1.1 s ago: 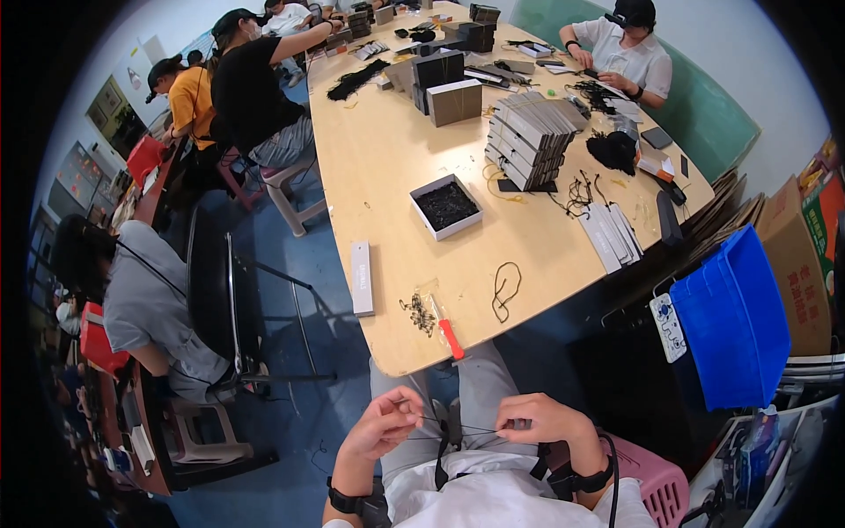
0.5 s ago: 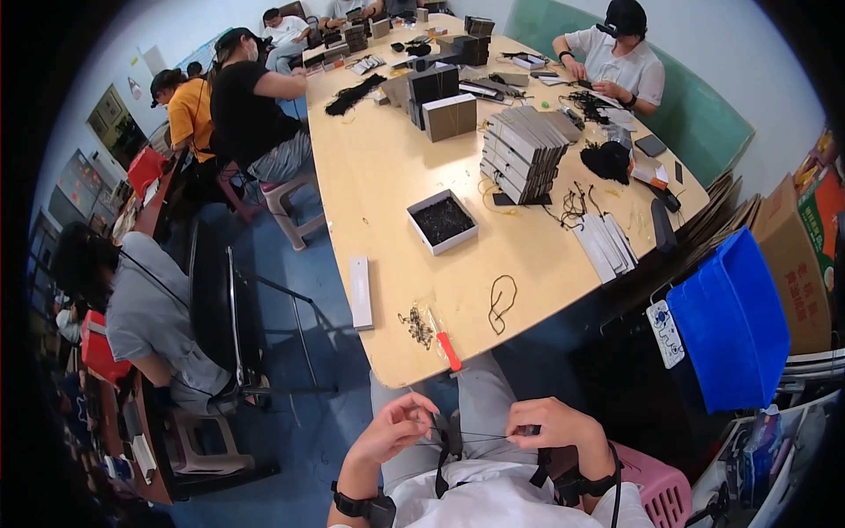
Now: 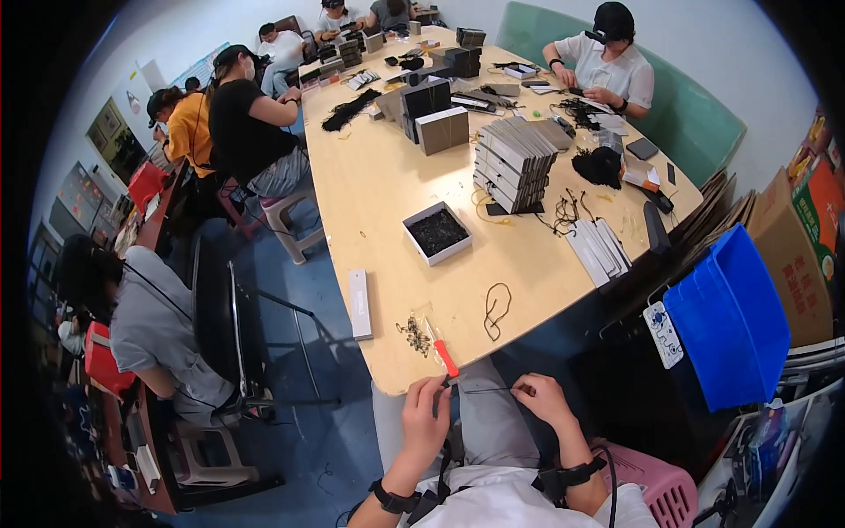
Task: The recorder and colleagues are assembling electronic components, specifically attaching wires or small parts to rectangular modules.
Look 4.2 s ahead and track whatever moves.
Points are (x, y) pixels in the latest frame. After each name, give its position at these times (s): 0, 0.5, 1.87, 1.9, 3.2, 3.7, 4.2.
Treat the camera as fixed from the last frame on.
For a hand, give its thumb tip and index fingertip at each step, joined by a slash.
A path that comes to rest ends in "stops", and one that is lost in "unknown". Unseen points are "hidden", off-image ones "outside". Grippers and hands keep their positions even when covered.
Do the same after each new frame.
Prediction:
gray rectangular tag: (526, 389) (518, 401) (528, 415) (526, 416) (500, 428) (493, 391) (555, 212)
thin black cord: (481, 389) (481, 403) (484, 414) (482, 415) (480, 405) (446, 368) hidden
left hand: (448, 392)/(446, 384) (456, 409)/(462, 403) (463, 417)/(458, 414) (465, 419)/(460, 417) (481, 393)/(477, 388) (407, 345)/(405, 341) (405, 354)/(400, 347)
right hand: (516, 393)/(517, 391) (506, 409)/(504, 405) (508, 424)/(509, 418) (504, 424)/(507, 419) (484, 446)/(484, 400) (483, 409)/(483, 370) (558, 225)/(566, 212)

